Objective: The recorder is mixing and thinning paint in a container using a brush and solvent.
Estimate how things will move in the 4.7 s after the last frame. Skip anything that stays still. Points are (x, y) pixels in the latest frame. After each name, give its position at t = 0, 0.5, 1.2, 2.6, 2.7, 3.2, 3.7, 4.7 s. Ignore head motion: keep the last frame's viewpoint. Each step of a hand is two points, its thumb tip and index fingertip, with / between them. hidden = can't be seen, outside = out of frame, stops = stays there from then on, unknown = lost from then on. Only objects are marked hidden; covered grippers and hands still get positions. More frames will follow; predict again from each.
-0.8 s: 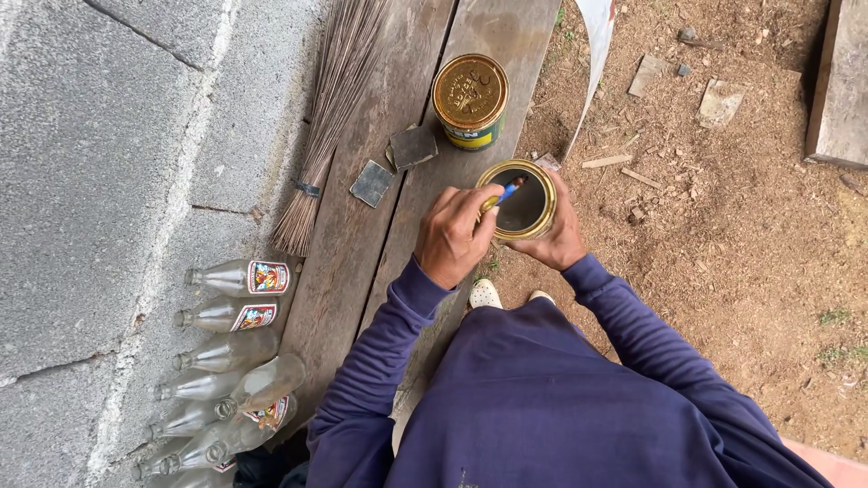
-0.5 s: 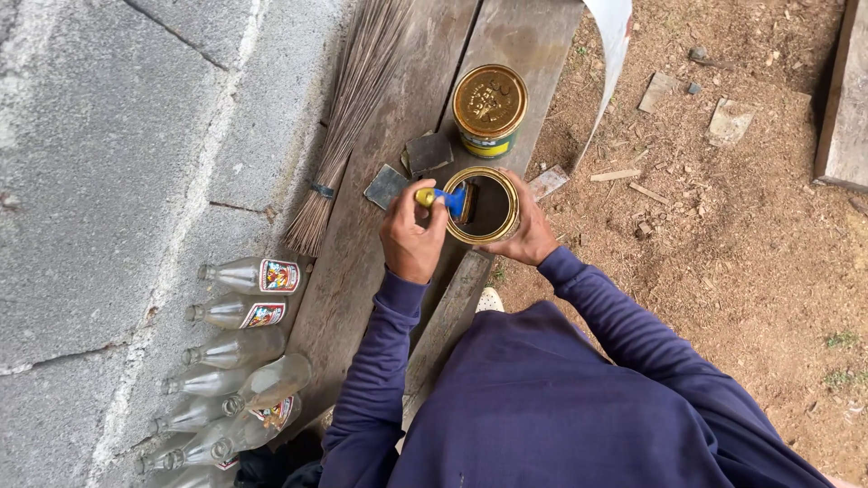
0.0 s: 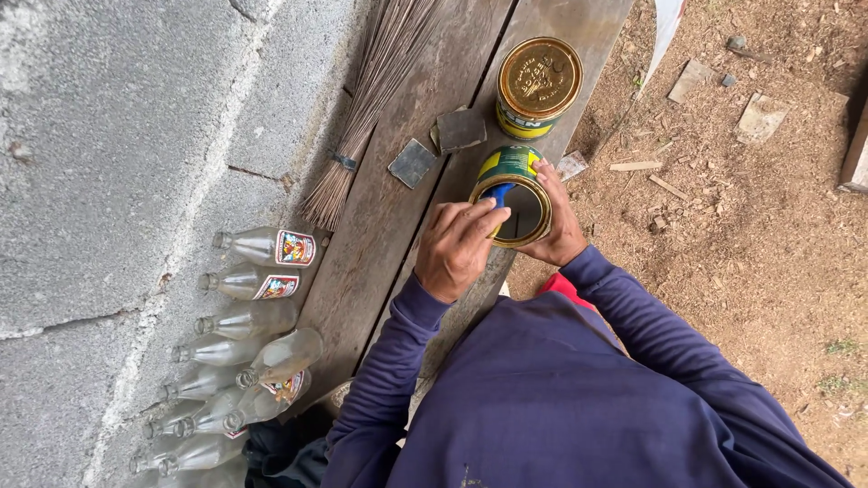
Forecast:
open paint can with gold rim: (513, 203) (506, 188) (513, 200) (503, 191) (510, 193) (512, 189) (501, 198) (539, 229)
blue paintbrush with yellow tip: (496, 198) (507, 182) (517, 184) (511, 183) (512, 181) (516, 191) (476, 209) (510, 242)
left hand: (489, 232)/(504, 208) (501, 212)/(508, 185) (511, 213)/(519, 186) (508, 216)/(519, 187) (508, 218)/(518, 190) (515, 219)/(517, 194) (454, 250)/(426, 236) outside
right hand: (506, 244)/(537, 176) (501, 231)/(529, 150) (517, 244)/(527, 156) (509, 234)/(523, 151) (509, 237)/(527, 153) (512, 238)/(528, 151) (507, 247)/(513, 159) (535, 285)/(558, 192)

